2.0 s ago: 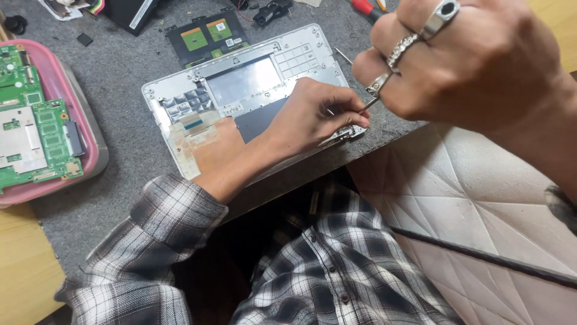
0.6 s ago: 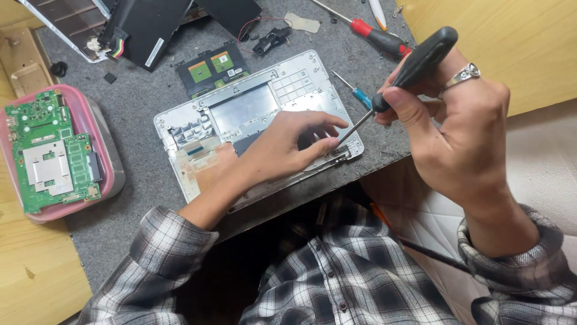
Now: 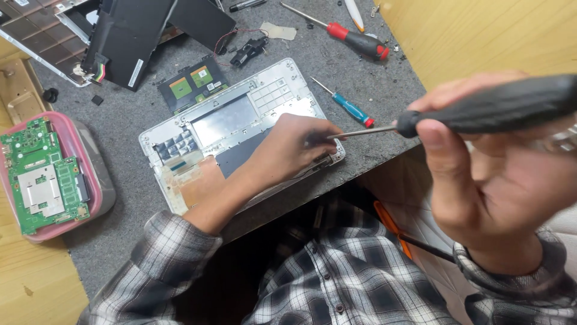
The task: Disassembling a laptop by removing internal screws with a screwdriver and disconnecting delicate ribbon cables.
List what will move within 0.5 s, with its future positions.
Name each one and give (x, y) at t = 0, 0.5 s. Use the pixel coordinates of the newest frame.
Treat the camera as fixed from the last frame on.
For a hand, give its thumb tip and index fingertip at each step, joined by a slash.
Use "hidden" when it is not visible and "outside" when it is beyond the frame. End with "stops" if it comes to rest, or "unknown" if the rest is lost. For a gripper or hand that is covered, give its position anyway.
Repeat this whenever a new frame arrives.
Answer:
long black-handled screwdriver: (460, 116) (500, 149)
left hand: (339, 150)/(343, 139) (363, 123)/(380, 124)
right hand: (433, 118)/(429, 115) (516, 149)/(525, 134)

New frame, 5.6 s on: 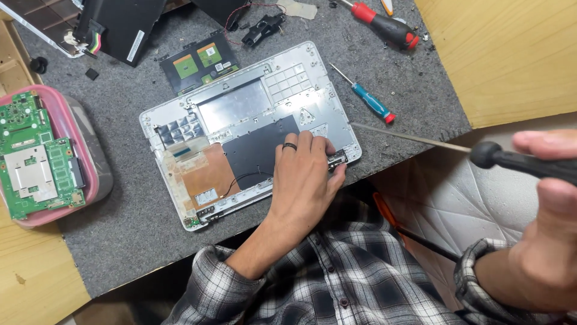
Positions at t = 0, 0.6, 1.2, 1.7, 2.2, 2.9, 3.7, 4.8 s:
long black-handled screwdriver: (505, 159) (485, 214) (435, 238) (406, 241) (426, 246) (392, 236) (369, 149) (331, 189)
left hand: (342, 165)/(328, 153) (342, 169)/(330, 151) (343, 170)/(333, 154) (345, 167)/(333, 154) (342, 166)/(332, 155) (343, 163)/(334, 152) (341, 170)/(332, 154) (206, 230)/(187, 215)
right hand: (563, 178)/(532, 151) (517, 220)/(543, 224) (445, 245)/(437, 219) (406, 249)/(404, 227) (434, 251)/(423, 225) (393, 247)/(393, 222) (354, 162)/(356, 134) (326, 195)/(323, 185)

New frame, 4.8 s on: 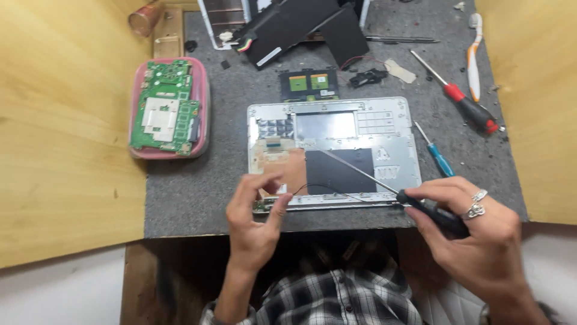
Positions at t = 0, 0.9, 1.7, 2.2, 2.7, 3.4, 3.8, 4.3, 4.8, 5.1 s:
long black-handled screwdriver: (415, 202) (290, 142) (279, 168) (262, 169) (256, 152) (301, 119) (313, 115) (273, 131) stops
left hand: (289, 194)/(281, 175) (286, 185)/(293, 180) (285, 185)/(284, 174) (284, 188)/(284, 165) (291, 187)/(278, 181) (270, 189)/(264, 162) (235, 179)/(231, 166) (225, 181)/(215, 168) (275, 182)/(278, 169) (277, 180)/(278, 167)
right hand: (407, 206)/(411, 196) (271, 154)/(281, 140) (293, 173)/(309, 131) (270, 158)/(277, 154) (246, 174)/(237, 139) (278, 138)/(286, 99) (290, 133)/(299, 92) (262, 147)/(266, 117) stops

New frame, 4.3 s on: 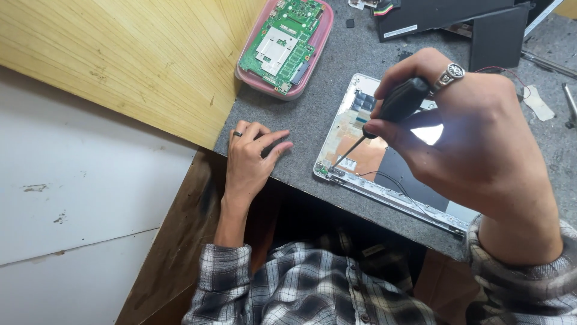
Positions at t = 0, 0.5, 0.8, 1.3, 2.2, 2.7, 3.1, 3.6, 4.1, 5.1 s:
long black-handled screwdriver: (388, 112) (384, 112) (385, 113) (385, 116) (364, 131) (362, 124) (348, 154) (368, 144) (347, 116) (362, 126)
left hand: (291, 146)/(287, 131) (346, 165)/(354, 153) (347, 163)/(354, 151) (349, 164)/(356, 153) (345, 170)/(348, 158) (348, 165)/(346, 155) (347, 169)/(354, 153) (355, 163)/(360, 150) (337, 157)/(338, 165) (325, 170)/(305, 173)
right hand: (367, 124)/(389, 96) (361, 124)/(382, 100) (362, 122)/(385, 97) (363, 127)/(382, 106) (344, 149)/(356, 143) (335, 97)/(374, 102) (358, 133)/(374, 136) (389, 143)/(418, 140) (341, 108)/(370, 168) (330, 128)/(331, 151)

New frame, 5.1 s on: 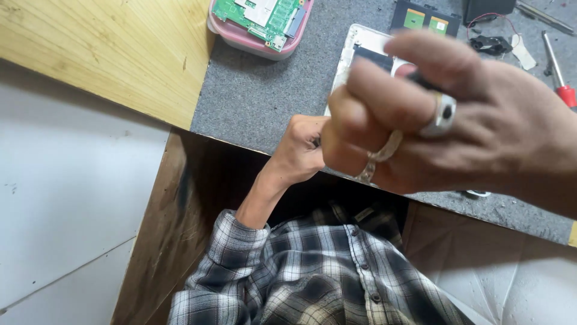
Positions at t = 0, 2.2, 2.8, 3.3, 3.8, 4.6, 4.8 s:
long black-handled screwdriver: (419, 83) hidden hidden outside (501, 162) (528, 192) (516, 185)
metal keyboard backplate with black and copper patches: (455, 147) (455, 147) (455, 147) (455, 147) (517, 129) (489, 136) (472, 142)
left hand: (333, 142)/(313, 149) (283, 121)/(297, 103) (286, 113)/(292, 92) (420, 142)/(428, 91) (449, 132)/(436, 98) (436, 115)/(431, 108) (440, 115)/(432, 109)

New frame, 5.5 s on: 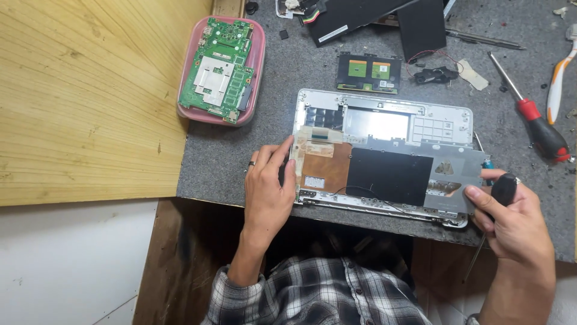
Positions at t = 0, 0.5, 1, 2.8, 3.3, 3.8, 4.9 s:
long black-handled screwdriver: (499, 199) (497, 194) (499, 194) hidden (399, 184) (352, 162) hidden
metal keyboard backplate with black and copper patches: (386, 174) (384, 177) (384, 177) (363, 184) stops
left hand: (291, 161)/(291, 137) (298, 155)/(300, 135) (305, 162)/(297, 130) (308, 218)/(303, 181) (346, 215)/(363, 189) (328, 198)/(331, 193) (330, 199)/(340, 182)
right hand: (472, 189)/(481, 177) (467, 184)/(475, 175) (471, 183)/(478, 173) (526, 181)/(518, 172) (454, 150)/(446, 156) (352, 151)/(365, 135) unknown

